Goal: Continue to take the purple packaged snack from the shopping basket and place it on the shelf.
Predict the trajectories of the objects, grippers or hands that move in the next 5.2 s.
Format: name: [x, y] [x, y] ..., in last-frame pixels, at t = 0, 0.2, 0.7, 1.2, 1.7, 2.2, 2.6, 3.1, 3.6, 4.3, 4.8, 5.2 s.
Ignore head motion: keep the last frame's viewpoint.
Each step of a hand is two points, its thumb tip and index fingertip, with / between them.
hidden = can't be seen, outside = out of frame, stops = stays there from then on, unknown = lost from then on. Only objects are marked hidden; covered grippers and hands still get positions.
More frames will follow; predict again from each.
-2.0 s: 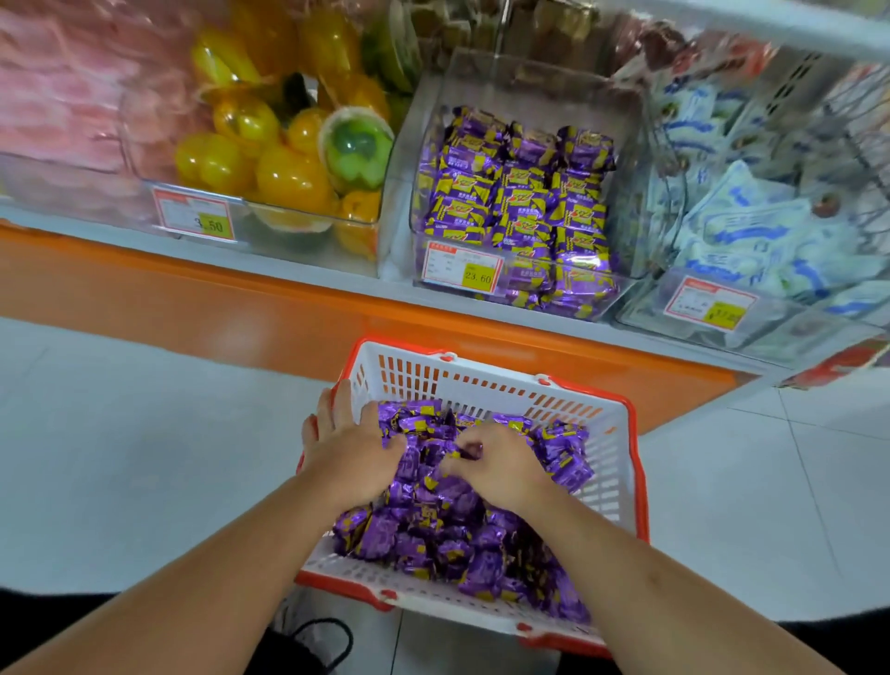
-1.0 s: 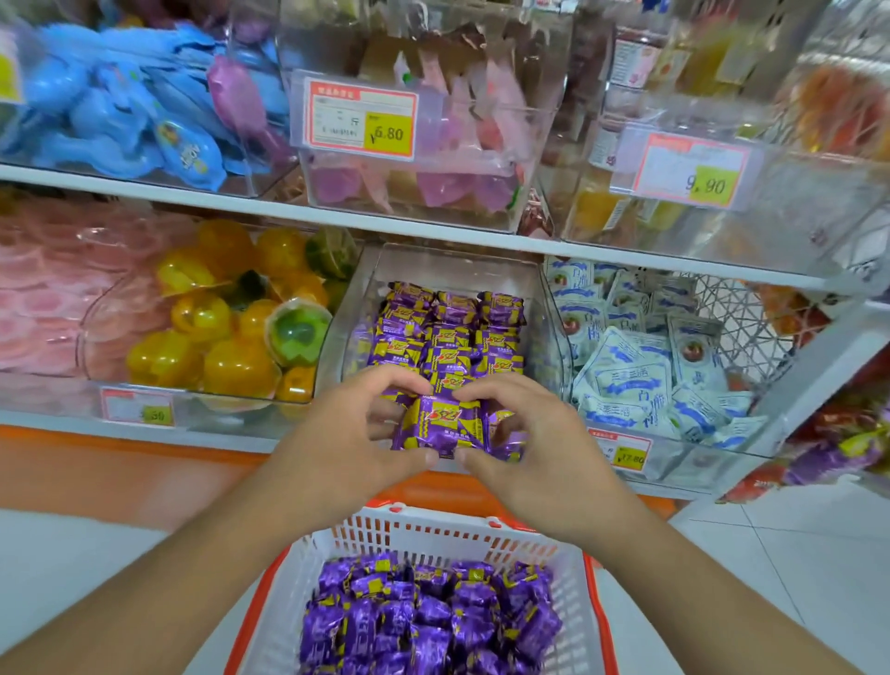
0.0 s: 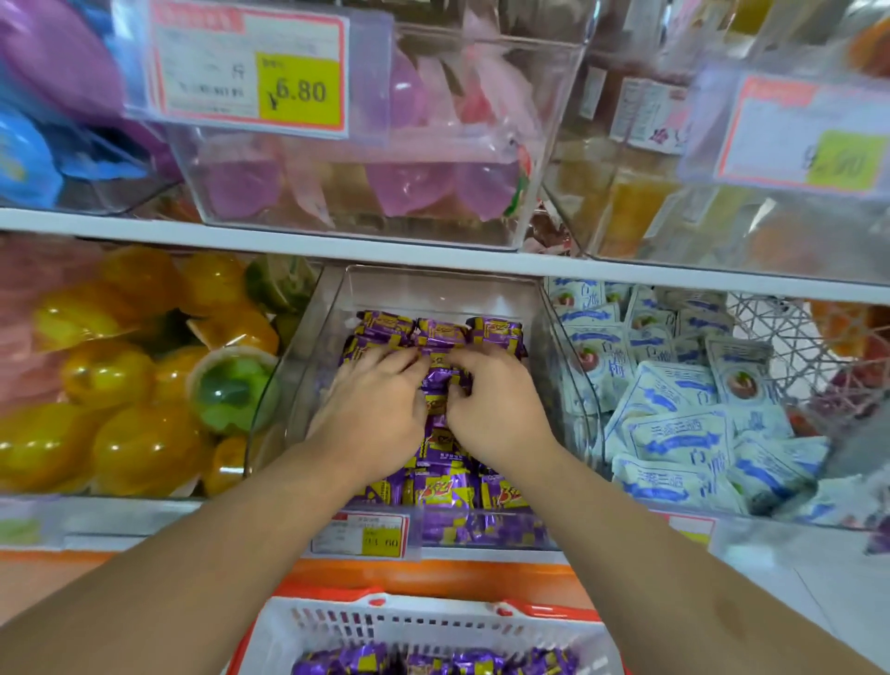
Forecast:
purple and yellow snack packet: hidden hidden hidden hidden outside outside [453, 625] [465, 458] [501, 363] [509, 367] [499, 369] [499, 369]
left hand: [419, 389]/[426, 351] [422, 392]/[423, 346] [386, 546]/[407, 498] outside outside outside outside/[442, 620] [482, 506]/[473, 416] [508, 383]/[504, 338] [505, 391]/[517, 347] [483, 441]/[490, 402] outside
right hand: [457, 389]/[441, 359] [446, 393]/[439, 357] [484, 544]/[452, 518] outside outside outside outside/[481, 630] [542, 454]/[542, 373] [539, 418]/[569, 341] [530, 425]/[569, 341] [547, 450]/[561, 375] outside/[478, 644]

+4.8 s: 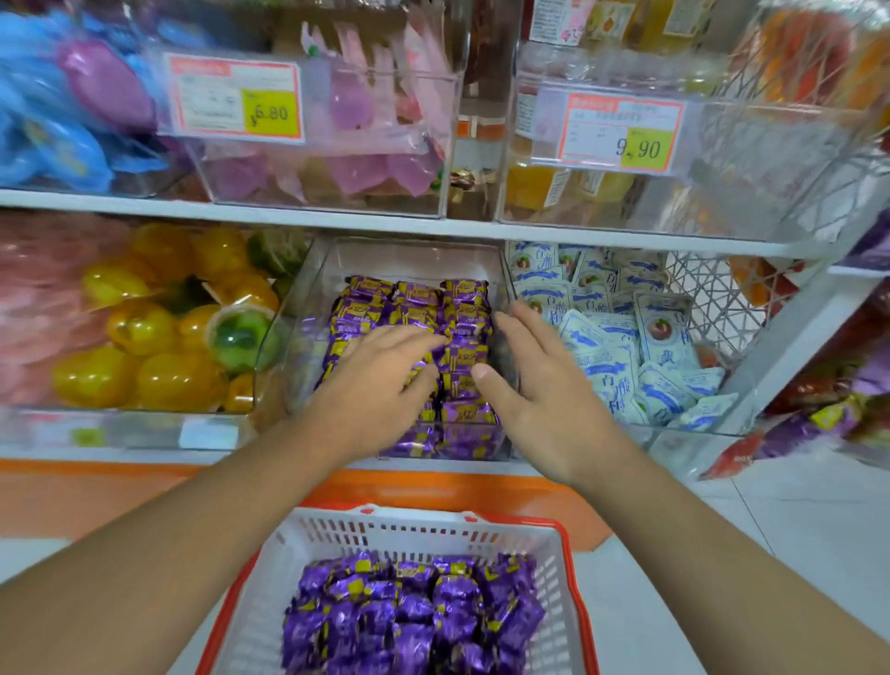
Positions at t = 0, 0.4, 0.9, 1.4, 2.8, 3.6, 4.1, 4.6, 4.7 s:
purple and yellow snack packet: hidden hidden hidden [403, 637] [434, 364] [471, 353] stops
left hand: [435, 364]/[446, 338] [335, 577]/[347, 550] [317, 605]/[256, 547] [324, 603]/[258, 543] [437, 387]/[425, 333] [474, 361]/[473, 346] [413, 440]/[429, 418] [285, 587]/[249, 530] [297, 598]/[248, 541]
right hand: [476, 365]/[497, 314] [426, 530]/[432, 511] [387, 663]/[391, 619] [390, 650]/[385, 644] [487, 362]/[493, 298] [505, 353]/[513, 300] [496, 397]/[490, 389] [393, 606]/[394, 582] [375, 625]/[376, 585]

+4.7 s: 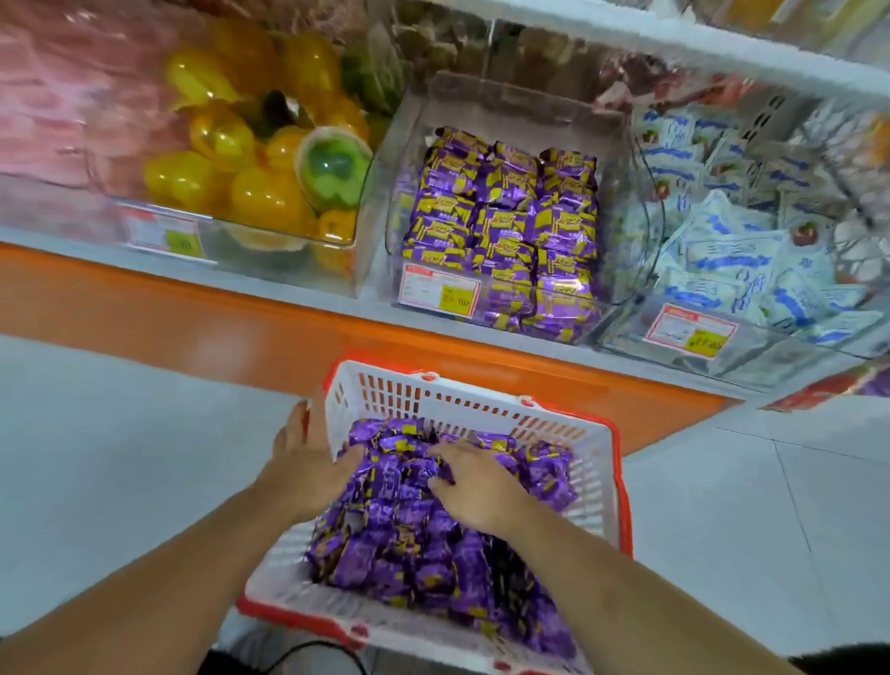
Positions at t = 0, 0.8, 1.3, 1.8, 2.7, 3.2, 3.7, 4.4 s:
purple and yellow snack packet: hidden [431, 458] [494, 332] [504, 229] [518, 217] [523, 219] stops
left hand: [362, 440]/[318, 384] [379, 431]/[318, 384] [481, 327]/[486, 302] [503, 214]/[497, 185] [536, 226]/[526, 193] [572, 236]/[543, 198] [594, 239]/[591, 196] [598, 247]/[598, 201]
right hand: [430, 477]/[430, 445] [425, 470]/[434, 468] [512, 372]/[513, 300] [641, 231]/[670, 160] [630, 243]/[669, 165] [637, 233]/[679, 164] [628, 230]/[686, 160] [626, 235]/[682, 163]

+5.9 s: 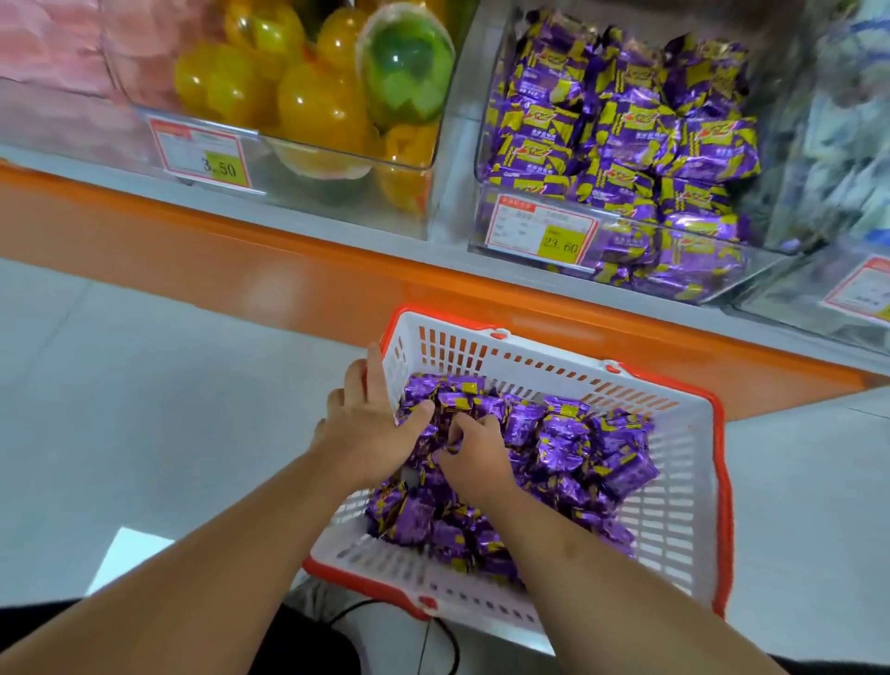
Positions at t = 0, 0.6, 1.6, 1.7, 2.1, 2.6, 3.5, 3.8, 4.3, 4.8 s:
purple and yellow snack packet: [446, 440] [580, 333] [534, 109] [535, 103] [534, 104] [542, 111] stops
purple and yellow snack packet: hidden hidden hidden hidden hidden hidden hidden [420, 432] [531, 361] [664, 228]
left hand: [432, 402]/[373, 344] [578, 281]/[567, 315] [545, 95]/outside [548, 93]/outside [552, 96]/outside [487, 210]/[482, 164] [417, 411]/[361, 355] [413, 405]/[361, 354] [518, 299]/[512, 337] [665, 290]/[710, 143]
right hand: [440, 454]/[452, 446] [608, 389]/[585, 288] [542, 131]/[558, 47] [545, 125]/[547, 54] [530, 136]/[535, 80] [585, 264]/[578, 242] [405, 451]/[405, 431] [416, 451]/[428, 442] [557, 360]/[547, 343] [693, 289]/[722, 180]

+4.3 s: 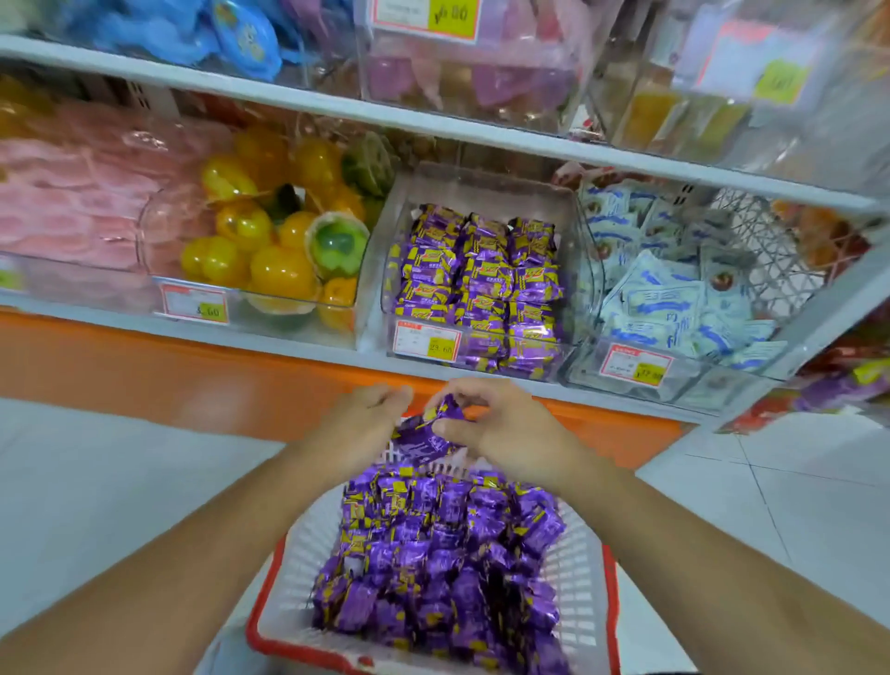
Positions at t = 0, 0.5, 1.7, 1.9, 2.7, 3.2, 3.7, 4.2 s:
purple and yellow snack packet: [428, 430] [477, 340] [548, 316] [551, 314] [536, 311] stops
purple and yellow snack packet: hidden hidden hidden hidden hidden [387, 493] [393, 499] [464, 408]
left hand: [414, 387]/[414, 415] [473, 373]/[479, 301] [549, 323]/[557, 302] [558, 328]/[559, 304] [383, 434]/[381, 415] [357, 473]/[322, 428] [364, 475]/[324, 429] [423, 366]/[419, 391]
right hand: [438, 424]/[432, 414] [490, 371]/[490, 317] [603, 283]/[596, 247] [601, 283]/[590, 248] [473, 430]/[471, 428] [384, 503]/[383, 467] [379, 499]/[395, 504] [468, 377]/[462, 384]

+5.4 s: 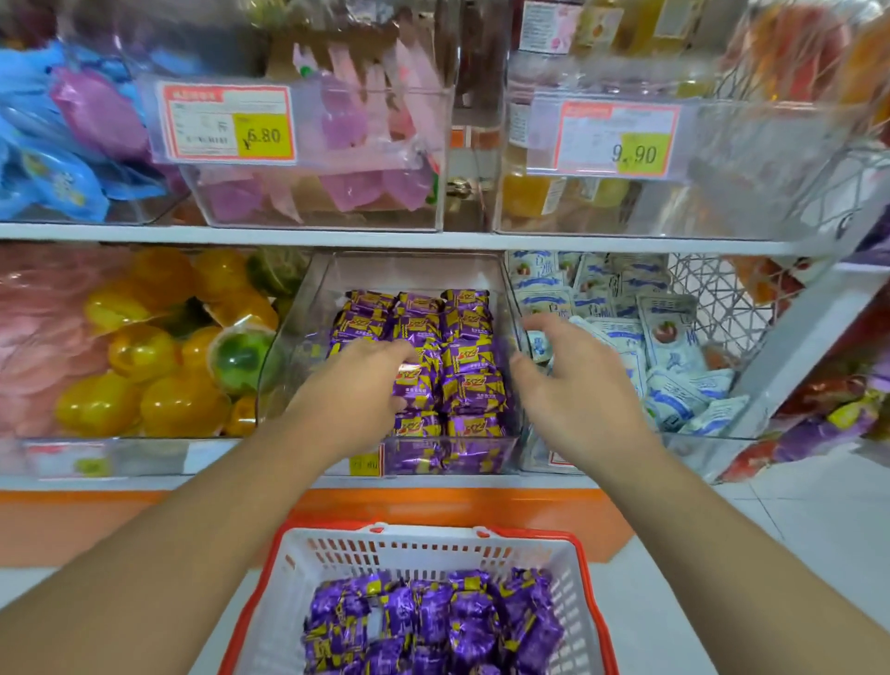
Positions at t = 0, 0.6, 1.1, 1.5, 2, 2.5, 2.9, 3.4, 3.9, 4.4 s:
purple and yellow snack packet: hidden hidden hidden hidden hidden [457, 641] [386, 620] [363, 502] [349, 387] [335, 393]
left hand: [406, 400]/[415, 346] [450, 424]/[437, 385] [461, 423]/[438, 378] [349, 516]/[358, 487] [307, 621]/[250, 580] [320, 614]/[250, 575] [328, 584]/[301, 576] [357, 497]/[349, 460] [295, 385]/[271, 332] [298, 388]/[278, 336]
right hand: [515, 355]/[515, 329] [507, 360]/[511, 344] [506, 364]/[512, 331] [443, 479]/[439, 466] [437, 630]/[440, 614] [455, 654]/[457, 657] [403, 612]/[397, 606] [381, 550]/[365, 483] [356, 406]/[356, 375] [334, 408]/[338, 383]

